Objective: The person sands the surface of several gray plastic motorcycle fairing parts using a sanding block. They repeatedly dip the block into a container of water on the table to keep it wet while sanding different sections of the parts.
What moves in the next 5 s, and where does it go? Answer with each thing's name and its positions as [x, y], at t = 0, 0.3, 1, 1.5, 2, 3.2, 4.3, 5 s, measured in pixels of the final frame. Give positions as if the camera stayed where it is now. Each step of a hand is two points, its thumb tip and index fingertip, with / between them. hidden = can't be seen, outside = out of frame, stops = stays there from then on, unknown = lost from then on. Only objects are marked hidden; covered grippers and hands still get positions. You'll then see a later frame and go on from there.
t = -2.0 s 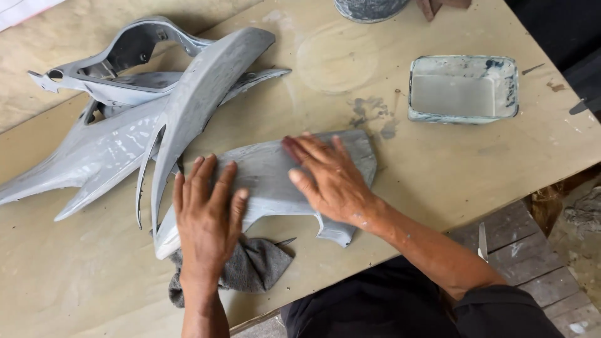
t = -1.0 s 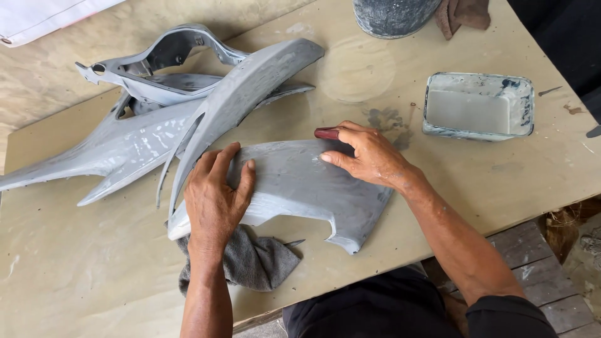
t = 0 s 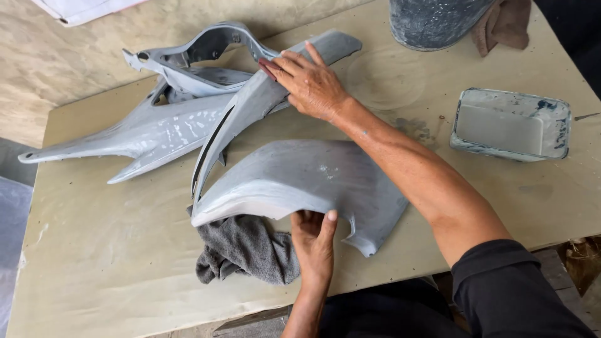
dark red sanding block: [269, 69] [274, 59] [334, 72] [381, 85] [406, 104] [453, 135] [417, 179] [410, 174]
V-shaped gray fairing with two wings: [258, 96] [259, 92] [302, 81] [347, 86] [382, 106] [402, 143] [381, 158] [375, 157]
left hand: [335, 215]/[321, 203] [317, 198]/[294, 189] [250, 197]/[240, 179] [261, 170]/[252, 148] [276, 138]/[272, 123] [309, 111]/[278, 84] [314, 141]/[310, 70] [322, 130]/[319, 74]
right hand: [294, 93]/[268, 63] [296, 84]/[274, 57] [331, 111]/[327, 65] [366, 124]/[375, 81] [385, 144]/[402, 96] [429, 155]/[448, 135] [387, 217]/[412, 186] [367, 216]/[407, 166]

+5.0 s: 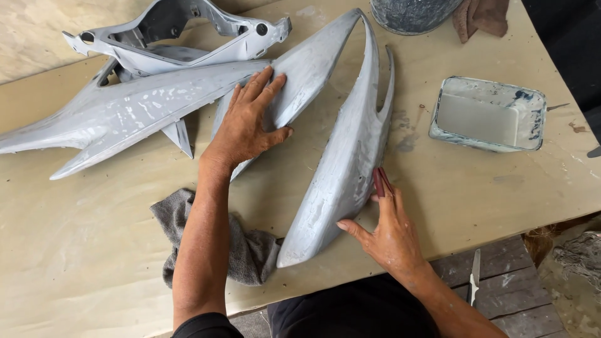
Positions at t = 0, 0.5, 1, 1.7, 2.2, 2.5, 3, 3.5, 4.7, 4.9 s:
dark red sanding block: [381, 181] [390, 172] [393, 137] [387, 120] [393, 117] [387, 113] [402, 118] [407, 125] [247, 57] [242, 52]
V-shaped gray fairing with two wings: [346, 164] [345, 165] [342, 165] [343, 178] [347, 162] [348, 164] [349, 165] [356, 181] [357, 184] [356, 178]
long gray fairing with white spots: [117, 115] [117, 115] [117, 115] [117, 115] [117, 115] [117, 115] [117, 115] [117, 115] [67, 145] [69, 149]
gray handlebar cowl with round holes: [164, 52] [164, 52] [164, 52] [164, 52] [164, 52] [164, 52] [164, 52] [164, 52] [69, 68] [62, 70]
gray fairing with plain pointed tip: [178, 136] [178, 136] [178, 136] [178, 136] [178, 136] [178, 136] [178, 136] [178, 136] [136, 144] [136, 144]
left hand: [289, 136]/[284, 74] [271, 138]/[269, 107] [250, 162]/[224, 109] [239, 157]/[238, 104] [338, 248]/[298, 187] [326, 247]/[299, 184] [313, 237]/[300, 175] [223, 98]/[219, 71] [184, 83]/[155, 66] [180, 74]/[144, 67]
right hand: [339, 225]/[378, 173] [361, 209]/[383, 167] [361, 180]/[388, 128] [349, 154]/[381, 112] [369, 150]/[387, 111] [361, 152]/[382, 115] [364, 154]/[389, 126] [370, 158]/[396, 134] [268, 117]/[251, 62] [260, 100]/[246, 57]

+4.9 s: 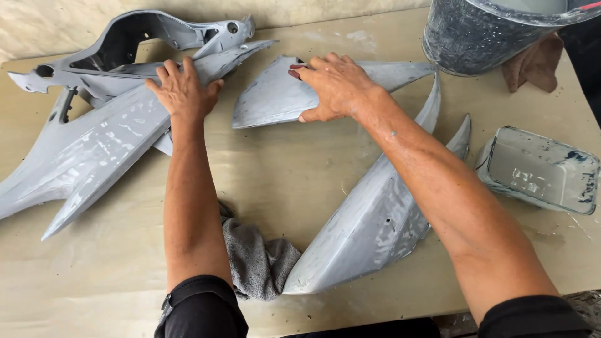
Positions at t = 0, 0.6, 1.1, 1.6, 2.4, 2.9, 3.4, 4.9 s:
dark red sanding block: [298, 71] [303, 67] [447, 145] [446, 147] [537, 152] [532, 153] [528, 161] [413, 169]
V-shaped gray fairing with two wings: [380, 208] [369, 201] [373, 184] [374, 167] [380, 163] [349, 177] [361, 173] [373, 169]
long gray fairing with white spots: [108, 143] [137, 141] stops
gray handlebar cowl with round holes: [127, 64] [160, 81] stops
gray fairing with plain pointed tip: [164, 144] [183, 151] stops
left hand: [221, 81]/[187, 69] [263, 101]/[250, 82] [355, 248]/[339, 190] [343, 207]/[339, 161] [384, 205]/[358, 156] [428, 197]/[433, 152] [532, 199]/[517, 166] [357, 179]/[350, 152]
right hand: [307, 121]/[299, 76] [312, 119]/[297, 64] [419, 186]/[441, 140] [412, 178]/[437, 139] [531, 157]/[526, 151] [530, 161]/[533, 160] [527, 172]/[530, 169] [404, 187]/[406, 157]

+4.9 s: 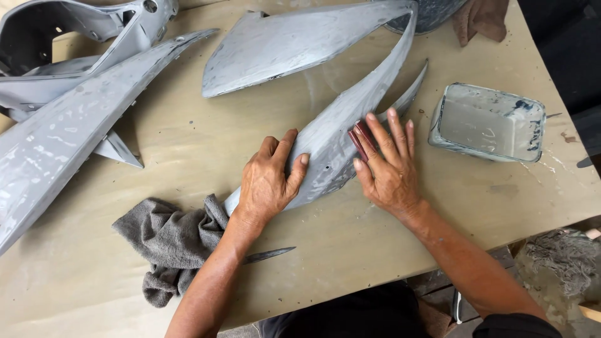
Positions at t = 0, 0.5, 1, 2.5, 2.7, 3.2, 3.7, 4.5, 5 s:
dark red sanding block: [362, 140] [349, 119] [345, 117] [339, 103] [321, 125] [330, 121] [359, 87] [340, 112] [346, 114]
right hand: [356, 159]/[354, 128] [345, 133]/[342, 112] [344, 128]/[339, 112] [341, 113]/[336, 100] [322, 135]/[316, 124] [333, 130]/[327, 120] [360, 94]/[355, 89] [340, 124]/[334, 115] [350, 123]/[341, 110]

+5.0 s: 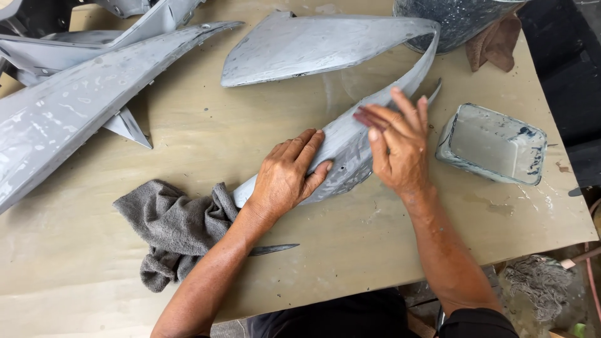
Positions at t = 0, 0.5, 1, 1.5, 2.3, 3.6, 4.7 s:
dark red sanding block: [369, 118] [363, 126] [363, 123] [369, 117] [349, 133] [371, 101] [385, 88]
right hand: [373, 127]/[363, 114] [365, 136]/[357, 124] [366, 130]/[358, 119] [371, 127]/[363, 116] [348, 141]/[340, 131] [371, 110]/[367, 103] [387, 96]/[380, 92]

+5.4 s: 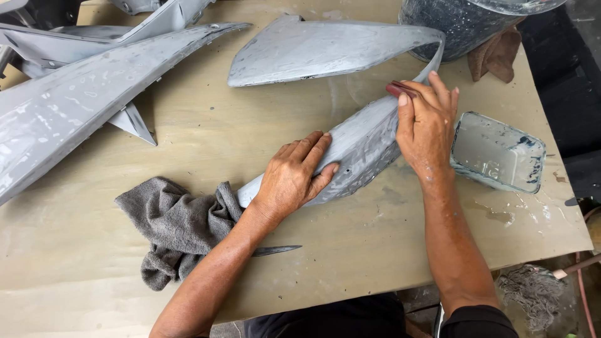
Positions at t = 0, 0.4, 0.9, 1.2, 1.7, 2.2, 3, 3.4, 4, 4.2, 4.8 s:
dark red sanding block: [400, 90] [404, 97] [381, 124] [384, 122] [392, 115] [371, 136] [377, 127] [395, 111] [395, 104] [416, 85] [412, 85]
right hand: [402, 99]/[394, 93] [407, 102]/[398, 96] [380, 134]/[371, 121] [384, 133]/[374, 120] [395, 122]/[384, 112] [371, 144]/[362, 131] [381, 134]/[372, 124] [399, 116]/[390, 109] [400, 105]/[390, 102] [420, 87]/[412, 87] [419, 90]/[409, 89]

